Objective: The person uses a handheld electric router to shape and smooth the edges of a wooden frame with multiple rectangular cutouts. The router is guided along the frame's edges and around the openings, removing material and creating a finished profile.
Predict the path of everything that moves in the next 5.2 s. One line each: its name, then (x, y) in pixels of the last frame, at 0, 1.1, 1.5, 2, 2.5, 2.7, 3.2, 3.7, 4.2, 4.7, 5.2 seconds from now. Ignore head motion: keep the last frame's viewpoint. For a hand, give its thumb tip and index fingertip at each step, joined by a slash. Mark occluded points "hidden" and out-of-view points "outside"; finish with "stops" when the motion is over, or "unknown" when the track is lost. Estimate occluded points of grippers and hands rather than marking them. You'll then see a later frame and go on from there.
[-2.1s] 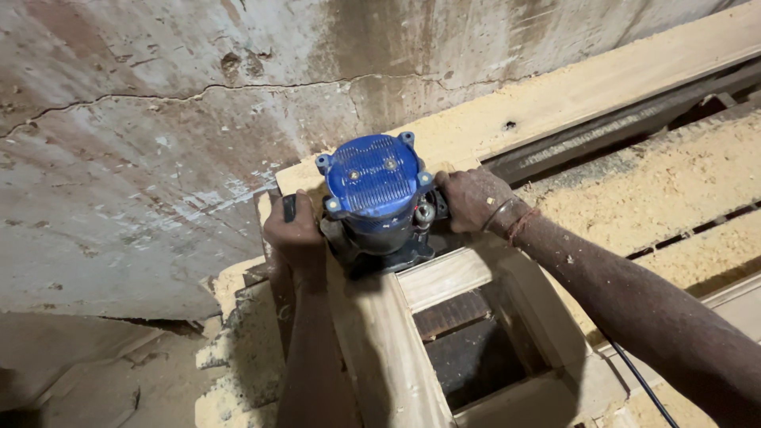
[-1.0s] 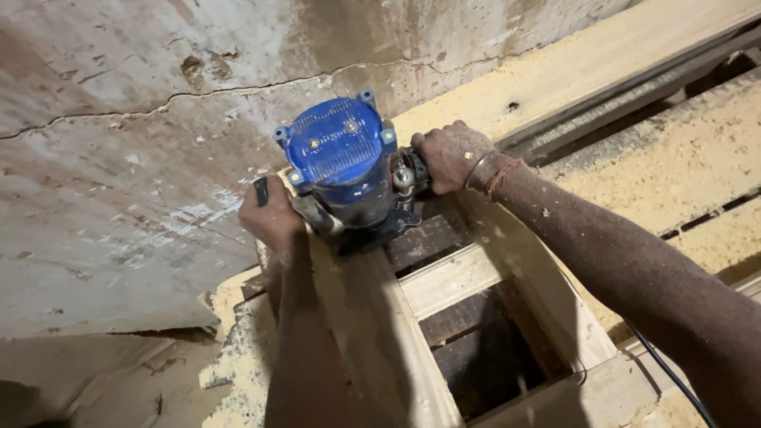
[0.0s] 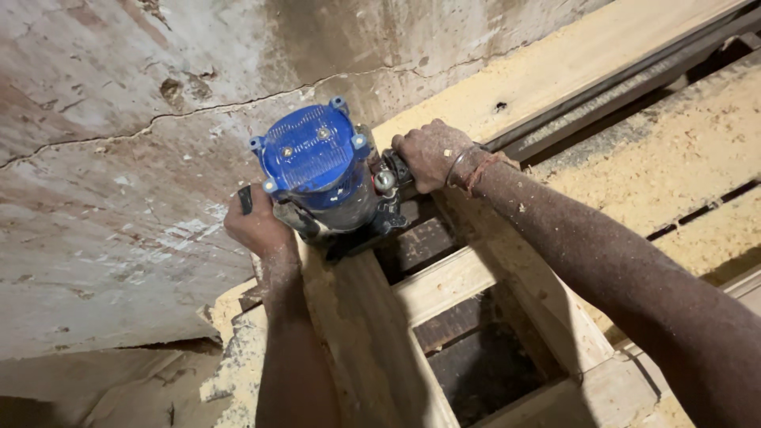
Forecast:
blue and black electric router: (326, 181) (348, 170) (361, 165) (377, 158) (392, 152) (397, 148) (416, 144) (431, 137) (446, 129) stops
left hand: (256, 182)/(267, 193) (276, 174)/(286, 188) (286, 169)/(293, 183) (298, 160)/(303, 175) (309, 154)/(316, 167) (314, 152)/(320, 163) (330, 145)/(330, 151) (342, 136)/(341, 146) (355, 129)/(354, 136) (358, 125)/(358, 133) (360, 125)/(360, 133)
right hand: (422, 180)/(405, 150) (429, 185)/(429, 151) (435, 179)/(437, 147) (443, 176)/(446, 143) (461, 166)/(459, 135) (460, 173)/(460, 132) (475, 170)/(475, 129) (485, 167)/(477, 119) (498, 158)/(500, 117) (507, 156)/(509, 119) (506, 155)/(501, 119)

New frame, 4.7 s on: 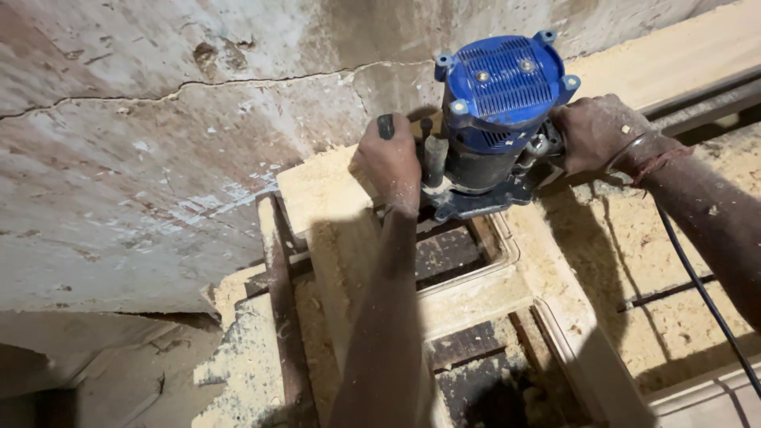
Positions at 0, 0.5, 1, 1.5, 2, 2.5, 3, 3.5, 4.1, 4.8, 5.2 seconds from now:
blue and black electric router: (492, 128) (491, 130) (487, 134) (492, 144) (496, 171) (508, 189) (523, 203) (516, 207) (467, 227) (404, 247) (397, 227)
left hand: (397, 114)/(395, 123) (398, 114)/(396, 123) (398, 117)/(393, 125) (400, 126)/(397, 138) (408, 149)/(404, 159) (417, 163)/(410, 173) (429, 173)/(423, 182) (419, 179)/(415, 191) (376, 199)/(371, 211) (320, 230)/(321, 241) (309, 212)/(313, 224)
right hand: (551, 167)/(557, 128) (549, 166)/(549, 127) (559, 160)/(558, 132) (572, 168)/(571, 146) (576, 191)/(577, 171) (582, 209)/(582, 187) (596, 225)/(598, 213) (571, 237)/(589, 224) (521, 257)/(537, 219) (477, 268)/(490, 223) (466, 252)/(480, 212)

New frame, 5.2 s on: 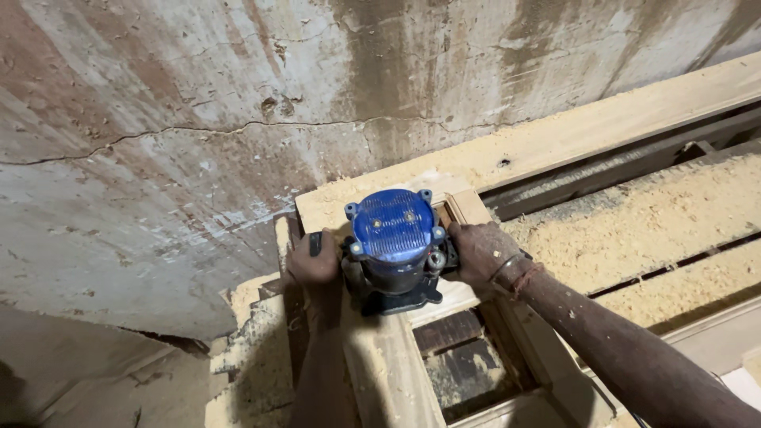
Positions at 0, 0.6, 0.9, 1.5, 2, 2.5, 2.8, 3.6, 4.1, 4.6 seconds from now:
blue and black electric router: (394, 247) (376, 211) (370, 198) (400, 189) (449, 175) (455, 177) (450, 195) (482, 213) (693, 274) outside
left hand: (325, 232)/(327, 242) (310, 202)/(311, 214) (305, 191)/(308, 204) (336, 180)/(336, 189) (386, 154)/(381, 162) (395, 151)/(390, 159) (392, 169)/(389, 181) (417, 168)/(407, 186) (613, 201)/(575, 226) outside/(751, 382)
right hand: (448, 270)/(459, 239) (447, 222)/(438, 197) (430, 216)/(429, 185) (451, 211)/(455, 181) (498, 216)/(495, 168) (502, 212)/(506, 170) (496, 223)/(506, 189) (560, 255)/(565, 217) outside outside

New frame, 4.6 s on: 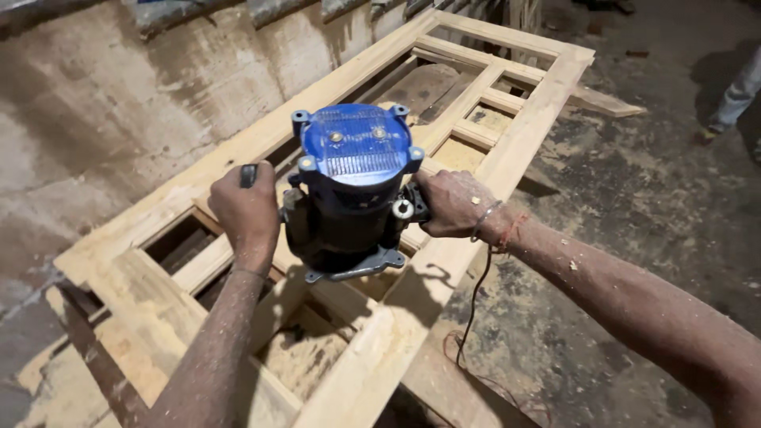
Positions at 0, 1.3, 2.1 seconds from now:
blue and black electric router: (353, 187) (383, 241) (375, 244)
left hand: (262, 163)/(261, 187) (325, 239)/(328, 251) (320, 249)/(323, 261)
right hand: (427, 218)/(424, 190) (419, 237)/(411, 218) (416, 236)/(410, 221)

